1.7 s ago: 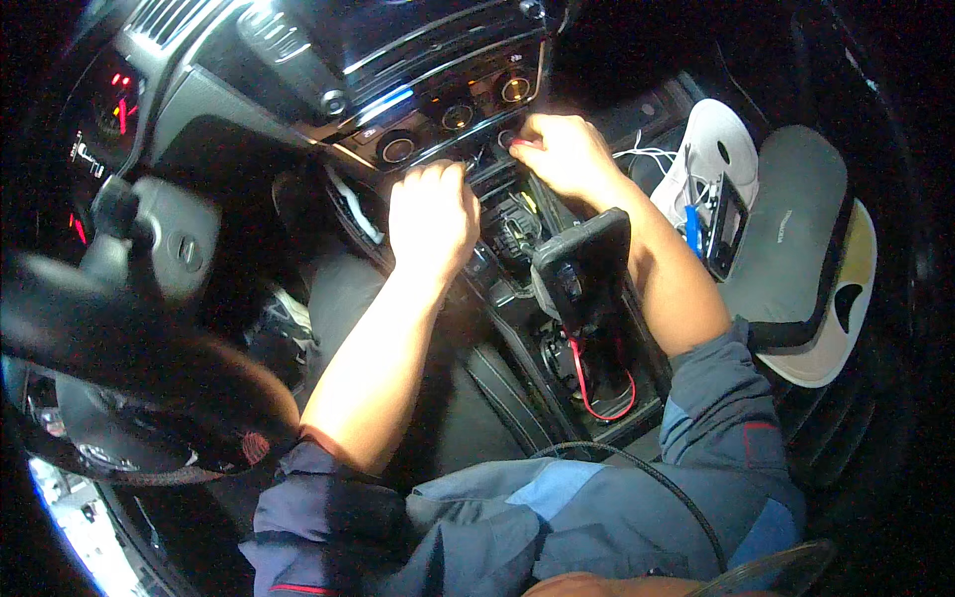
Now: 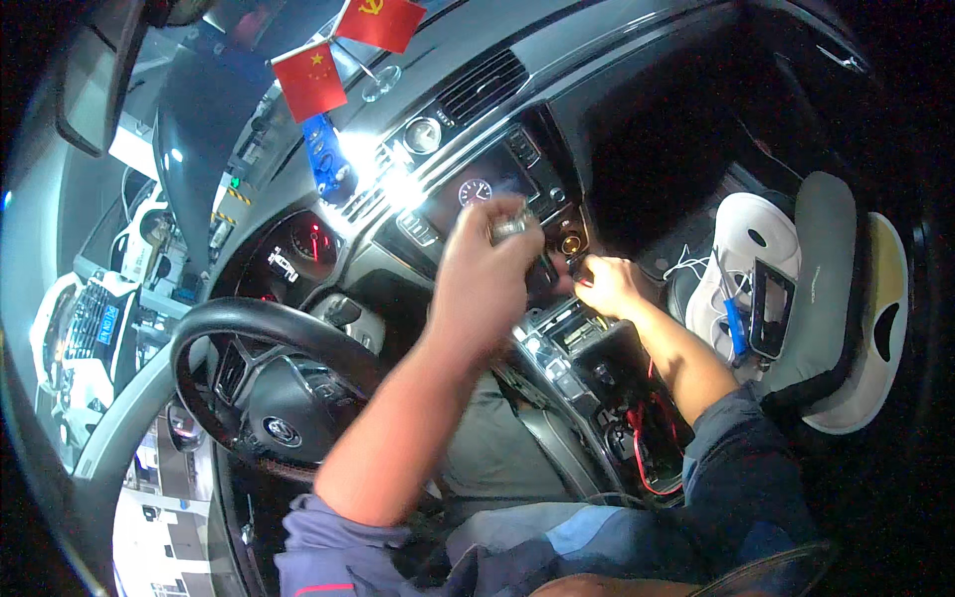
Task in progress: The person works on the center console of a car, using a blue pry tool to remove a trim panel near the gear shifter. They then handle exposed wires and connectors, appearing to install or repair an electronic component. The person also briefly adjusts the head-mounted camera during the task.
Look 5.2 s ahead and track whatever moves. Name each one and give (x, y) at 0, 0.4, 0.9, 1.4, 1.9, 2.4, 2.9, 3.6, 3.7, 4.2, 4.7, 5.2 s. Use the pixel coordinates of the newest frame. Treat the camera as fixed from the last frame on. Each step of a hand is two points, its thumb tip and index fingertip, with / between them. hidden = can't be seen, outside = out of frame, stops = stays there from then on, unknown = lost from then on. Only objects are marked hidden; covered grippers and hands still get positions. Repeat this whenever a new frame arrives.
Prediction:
small black and silver console part: (522, 243) (664, 216) (732, 275) hidden hidden hidden hidden hidden hidden hidden hidden hidden
black rectangular console tray: hidden hidden hidden hidden hidden (544, 293) (550, 298) (511, 381) (514, 381) (517, 380) (523, 387) (525, 389)
left hand: (536, 226)/(528, 211) (679, 235)/(677, 202) (725, 300)/(738, 271) (734, 398)/(743, 391) (538, 337)/(539, 324) (576, 325)/(562, 296) (566, 313)/(562, 314) (517, 400)/(524, 390) (520, 400)/(526, 391) (518, 400)/(525, 388) (522, 408)/(533, 392) (524, 411)/(533, 396)
right hand: (578, 285)/(587, 277) (560, 284)/(566, 275) (550, 284)/(554, 277) (549, 281)/(551, 277) (564, 288)/(571, 281) (576, 283)/(586, 277) (573, 279)/(587, 274) (583, 268)/(590, 266) (584, 267)/(591, 264) (583, 266)/(592, 264) (573, 303)/(573, 301) (553, 329)/(560, 318)

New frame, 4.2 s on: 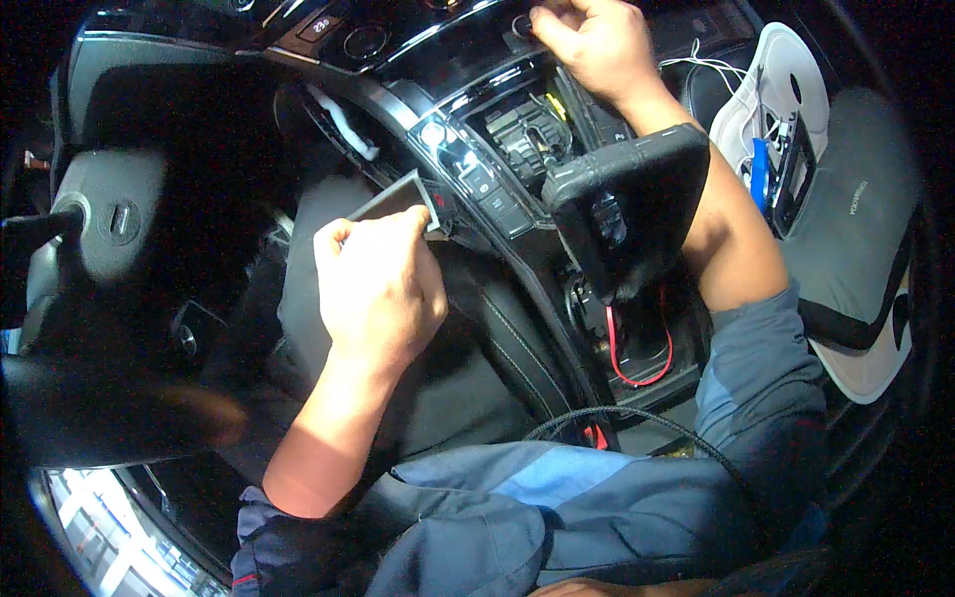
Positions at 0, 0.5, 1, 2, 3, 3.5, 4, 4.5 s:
black rectangular console tray: (410, 204) (423, 217) (426, 221) (412, 213) (390, 235) (401, 213) (815, 192) (808, 184)
left hand: (414, 242)/(426, 221) (424, 257)/(444, 229) (428, 261)/(443, 235) (411, 257)/(420, 226) (390, 275)/(398, 247) (394, 267)/(389, 231) (797, 227)/(803, 228) (768, 188)/(789, 195)
right hand: (539, 10)/(553, 12) (519, 65)/(523, 60) (471, 107)/(483, 90) (467, 102)/(478, 96) (465, 105)/(473, 99) (455, 125)/(467, 117) (401, 85)/(418, 80) (391, 84)/(409, 75)

